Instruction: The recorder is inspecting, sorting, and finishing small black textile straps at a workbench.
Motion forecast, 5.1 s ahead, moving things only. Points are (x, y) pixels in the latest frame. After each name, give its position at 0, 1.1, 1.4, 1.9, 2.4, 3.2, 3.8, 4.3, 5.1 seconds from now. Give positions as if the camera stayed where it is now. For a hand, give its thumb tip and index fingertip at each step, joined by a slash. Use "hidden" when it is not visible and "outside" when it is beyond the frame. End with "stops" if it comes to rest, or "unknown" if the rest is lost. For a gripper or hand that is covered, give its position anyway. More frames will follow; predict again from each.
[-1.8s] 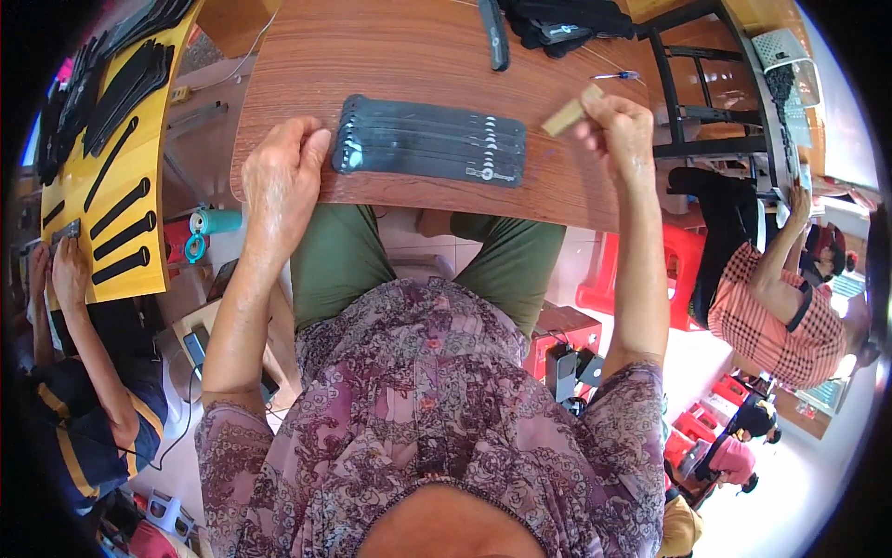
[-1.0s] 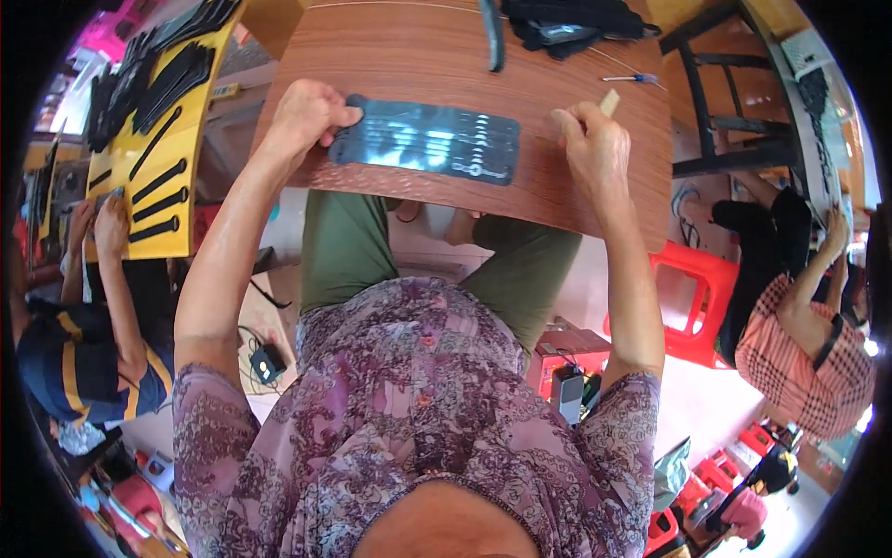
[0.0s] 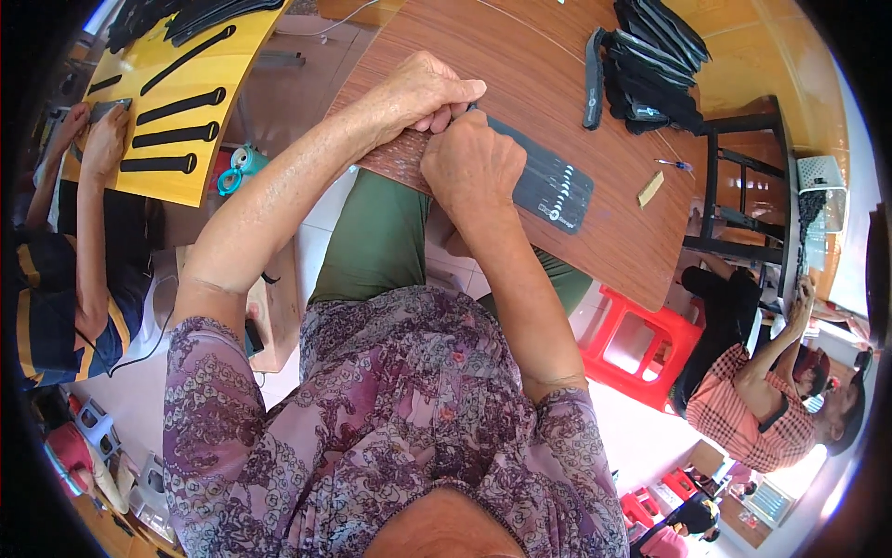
sheet of grey and black straps with white logos: (516, 167) (530, 148) (587, 169) (611, 180) (612, 190) (614, 197) (615, 203) (618, 202) (643, 238)
left hand: (482, 89)/(455, 113) (492, 109)/(485, 137) (552, 114)/(544, 135) (523, 170)/(539, 166) (529, 186)/(551, 183) (530, 200)/(553, 194) (536, 196)/(560, 194) (539, 207)/(561, 204) (555, 212)/(568, 202)
right hand: (445, 132)/(464, 138) (546, 123)/(537, 128) (622, 141)/(610, 139) (677, 180)/(670, 178) (689, 193)/(682, 194) (682, 197)/(674, 202) (674, 204)/(668, 211) (674, 203)/(666, 208) (712, 253)/(708, 252)

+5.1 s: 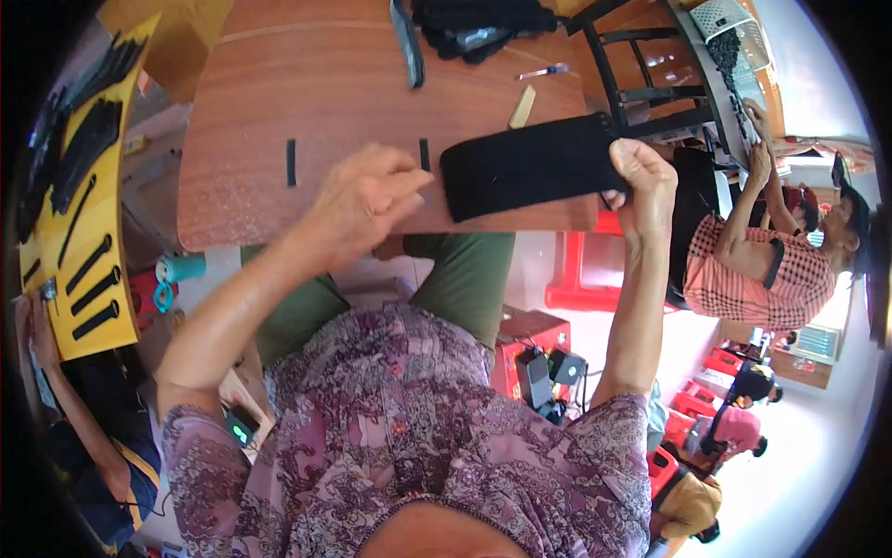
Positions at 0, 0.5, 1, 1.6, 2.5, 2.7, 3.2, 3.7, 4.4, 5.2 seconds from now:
sheet of grey and black straps with white logos: (532, 167) (527, 184) (467, 152) (465, 132) outside outside outside outside hidden hidden
left hand: (409, 195)/(422, 177) (416, 210)/(451, 154) (350, 138)/(378, 126) (366, 126)/(365, 120) outside outside outside outside outside (427, 25)/(400, 3)
right hand: (613, 146)/(609, 146) (393, 306)/(415, 245) (535, 120)/(519, 116) (532, 113)/(517, 111) outside outside outside outside outside (541, 125)/(534, 114)

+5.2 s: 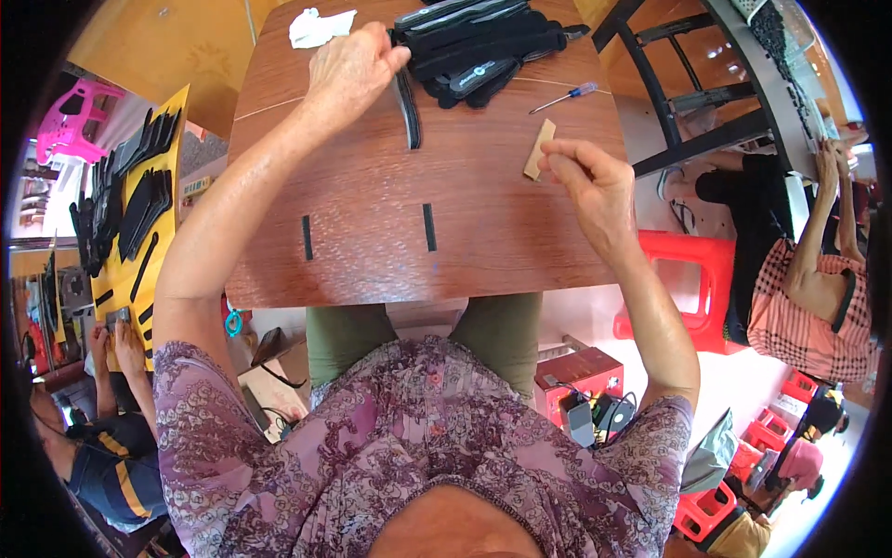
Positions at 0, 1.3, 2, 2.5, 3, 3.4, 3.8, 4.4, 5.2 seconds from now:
narrow stacked bundle of black straps: (404, 98) (343, 98) (328, 72) (321, 58) (356, 68) (281, 109) (293, 105) (338, 139) (339, 174)
left hand: (415, 65)/(386, 47) (342, 113)/(326, 104) (281, 91)/(285, 82) (281, 64)/(283, 59) (367, 74)/(375, 58) (313, 50)/(315, 52) (308, 35)/(324, 41) (295, 52)/(319, 48) (367, 214)/(375, 198)
right hand: (557, 160)/(549, 147) (402, 79)/(402, 34) (401, 75)/(394, 50) (394, 78)/(384, 51) (401, 85)/(391, 53) (410, 82)/(406, 62) (411, 78)/(407, 49) (347, 213)/(352, 201) (397, 282)/(394, 250)

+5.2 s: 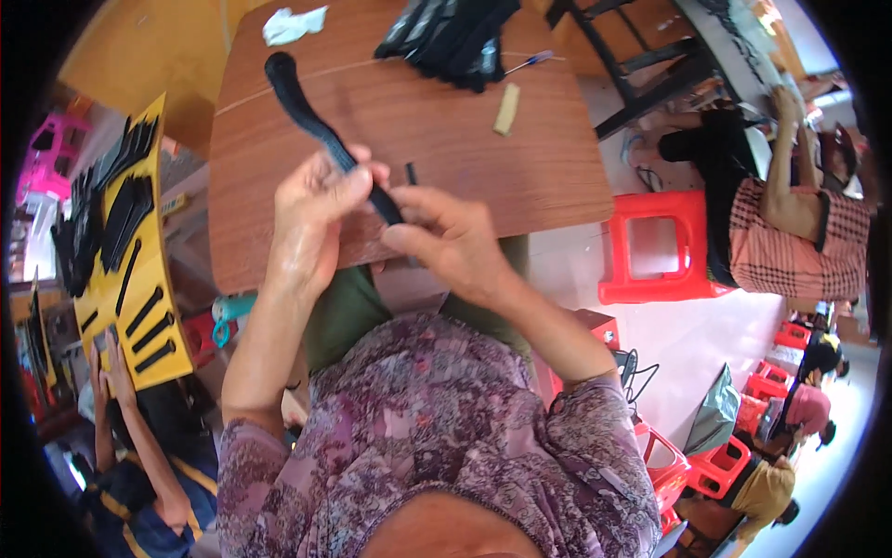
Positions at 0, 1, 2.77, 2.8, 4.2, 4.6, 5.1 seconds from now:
narrow stacked bundle of black straps: (329, 139) (361, 131) (300, 161) (297, 161) (303, 156) (293, 158) (279, 167)
small screwdriver with purple handle: (528, 63) (534, 62) (391, 242) (391, 242) (393, 241) (389, 239) (383, 235)
left hand: (360, 164)/(365, 154) (371, 153)/(388, 155) (297, 152)/(330, 165) (296, 153)/(329, 165) (344, 172)/(350, 177) (318, 173)/(352, 157) (309, 185)/(341, 159)
right hand: (391, 233)/(386, 204) (541, 74)/(535, 59) (396, 260)/(377, 220) (396, 259)/(378, 217) (396, 253)/(383, 211) (390, 254)/(375, 214) (383, 247)/(366, 209)

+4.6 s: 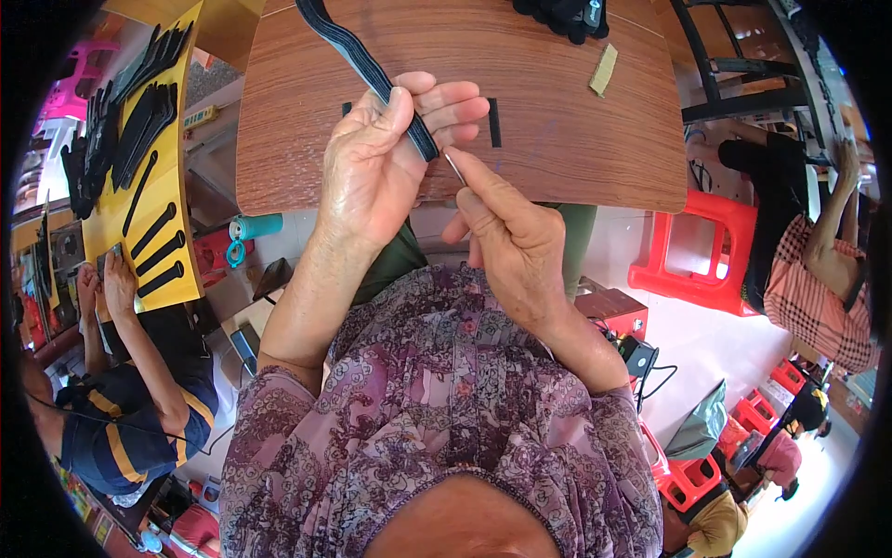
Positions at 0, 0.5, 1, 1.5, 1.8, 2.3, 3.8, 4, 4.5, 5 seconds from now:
narrow stacked bundle of black straps: (362, 64) (344, 71) (317, 78) (330, 73) (327, 86) (287, 103) (322, 105) (318, 109) (331, 100) (316, 107)
small screwdriver with purple handle: (463, 180) (456, 174) (447, 175) (446, 168) (442, 169) (438, 174) (453, 165) stops
left hand: (392, 86)/(437, 77) (383, 98)/(424, 75) (386, 112)/(404, 85) (389, 102)/(401, 82) (384, 98)/(393, 82) (393, 118)/(389, 94) (404, 121)/(394, 106) (404, 126)/(395, 113) (402, 126)/(398, 111) (402, 128)/(390, 111)
right hand: (464, 198)/(455, 148) (456, 188)/(443, 140) (448, 190)/(427, 145) (449, 177)/(429, 140) (444, 182)/(427, 138) (451, 183)/(418, 140) (455, 175)/(437, 125) (457, 170)/(432, 122) (450, 180)/(426, 125) (442, 177)/(422, 122)

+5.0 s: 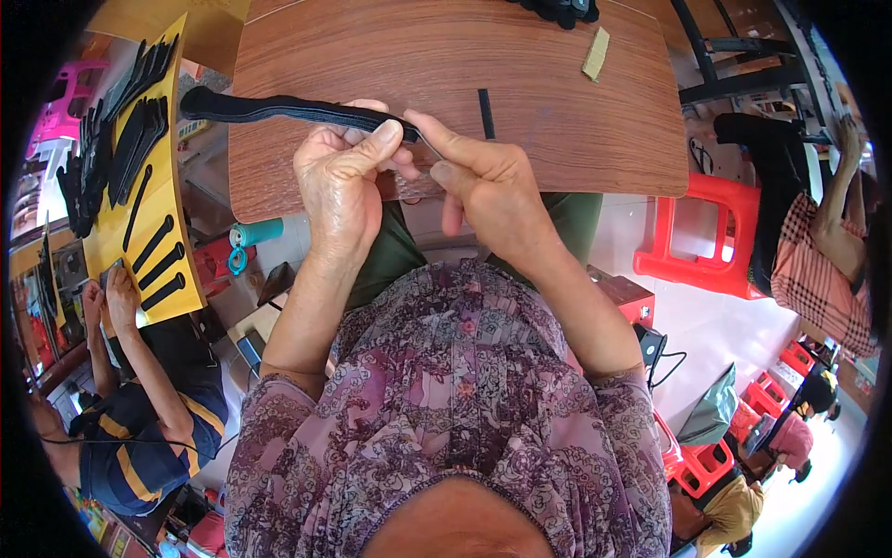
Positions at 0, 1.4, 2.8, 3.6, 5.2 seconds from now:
narrow stacked bundle of black straps: (302, 109) (351, 105) (367, 105) (355, 97) (377, 89)
small screwdriver with purple handle: (442, 158) (449, 163) (460, 163) (464, 169) hidden
left hand: (391, 123)/(378, 108) (385, 127)/(398, 117) (388, 104)/(415, 109) (412, 123)/(411, 109) (435, 137)/(395, 86)
right hand: (436, 171)/(412, 116) (448, 176)/(422, 141) (459, 175)/(434, 126) (476, 163)/(438, 130) (467, 161)/(449, 127)

